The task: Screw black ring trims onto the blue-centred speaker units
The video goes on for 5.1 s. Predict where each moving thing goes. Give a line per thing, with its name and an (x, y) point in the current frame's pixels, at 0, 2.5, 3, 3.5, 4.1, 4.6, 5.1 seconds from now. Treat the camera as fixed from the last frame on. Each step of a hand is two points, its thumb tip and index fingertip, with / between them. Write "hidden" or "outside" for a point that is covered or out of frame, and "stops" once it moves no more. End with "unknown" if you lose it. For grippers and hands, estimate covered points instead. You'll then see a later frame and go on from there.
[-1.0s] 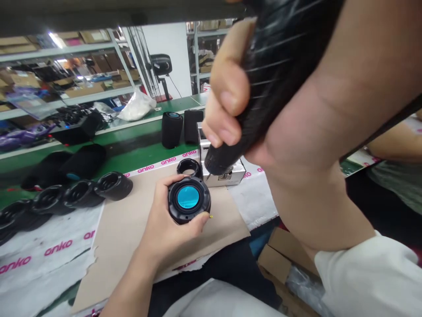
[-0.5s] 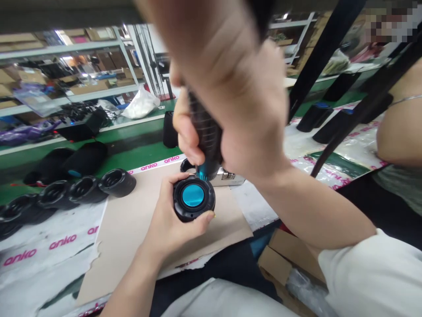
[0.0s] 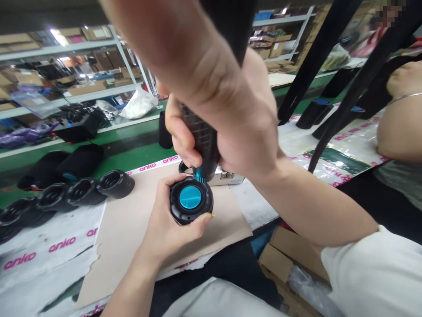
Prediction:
black electric screwdriver: hidden hidden hidden hidden (257, 99) (256, 104) (269, 93)
black speaker with blue centre: (191, 200) (187, 196) (184, 208) (189, 196) stops
left hand: (207, 210)/(186, 178) (215, 217)/(190, 179) (211, 210)/(195, 183) (208, 211)/(186, 178) stops

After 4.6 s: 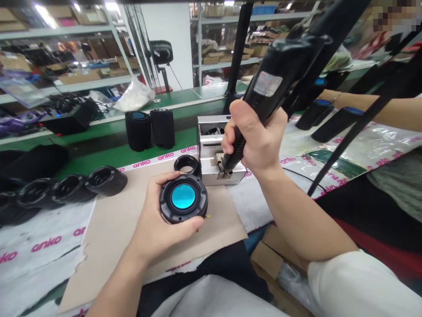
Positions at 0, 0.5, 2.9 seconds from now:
black electric screwdriver: (258, 101) (275, 89) (338, 180)
left hand: (202, 214)/(178, 178) (202, 214)/(177, 178) (199, 224)/(172, 173)
right hand: (235, 100)/(236, 126) (242, 79)/(249, 111) unknown

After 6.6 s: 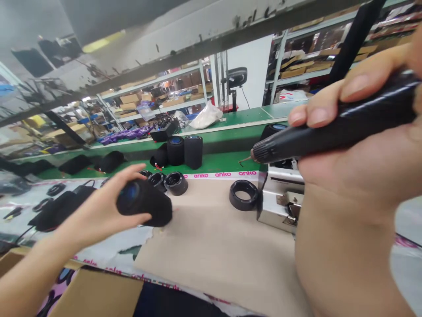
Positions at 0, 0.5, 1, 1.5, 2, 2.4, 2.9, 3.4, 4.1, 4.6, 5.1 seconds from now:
black electric screwdriver: hidden (249, 174) (252, 225) (244, 219) (236, 209) (243, 212) (237, 208) (245, 231) (233, 240) (264, 247) (218, 234)
black speaker with blue centre: (144, 203) (179, 218) (176, 218) (178, 225) (177, 227) (174, 228) (178, 228) (182, 231) (198, 240) (203, 244) (198, 240)
black ring trim: (244, 191) (244, 191) (244, 191) (244, 191) (244, 191) (230, 197) (231, 186) (242, 206) (233, 218) (254, 216) (220, 230)
left hand: (149, 214)/(143, 164) (192, 235)/(158, 190) (188, 234)/(168, 199) (193, 248)/(169, 208) (191, 246)/(170, 210) (184, 254)/(169, 210) (191, 252)/(167, 212) (195, 253)/(170, 208) (222, 266)/(173, 209) (215, 283)/(206, 213) (220, 276)/(186, 192)

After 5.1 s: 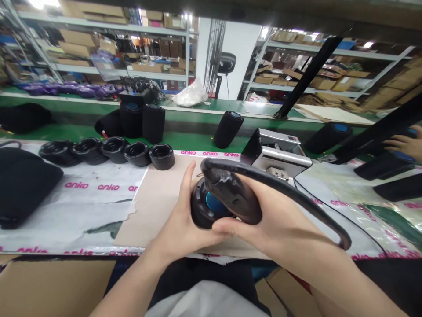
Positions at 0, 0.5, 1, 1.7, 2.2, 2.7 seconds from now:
black electric screwdriver: (236, 195) (256, 190) (250, 193) (244, 183) (419, 172) outside
black speaker with blue centre: (211, 204) (216, 201) (216, 203) (218, 196) (212, 198) (207, 200)
black ring trim: (210, 201) (217, 199) (215, 201) (215, 194) (208, 196) (199, 196)
left hand: (232, 231)/(197, 159) (233, 230)/(203, 170) (241, 249)/(200, 168) (234, 244)/(207, 165) (227, 204)/(203, 171) (210, 197)/(200, 173)
right hand: (214, 222)/(214, 174) (227, 216)/(226, 169) (224, 220)/(221, 170) (221, 213)/(220, 167) outside (375, 89)/(356, 100)

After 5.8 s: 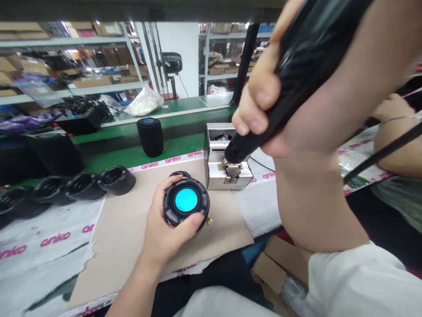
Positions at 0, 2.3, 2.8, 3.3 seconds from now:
black speaker with blue centre: (187, 203) (182, 204) (177, 211) (187, 205)
black ring trim: (186, 201) (181, 201) (175, 209) (186, 200)
left hand: (202, 210)/(182, 179) (206, 237)/(183, 180) (204, 217)/(189, 187) (204, 215)/(181, 178)

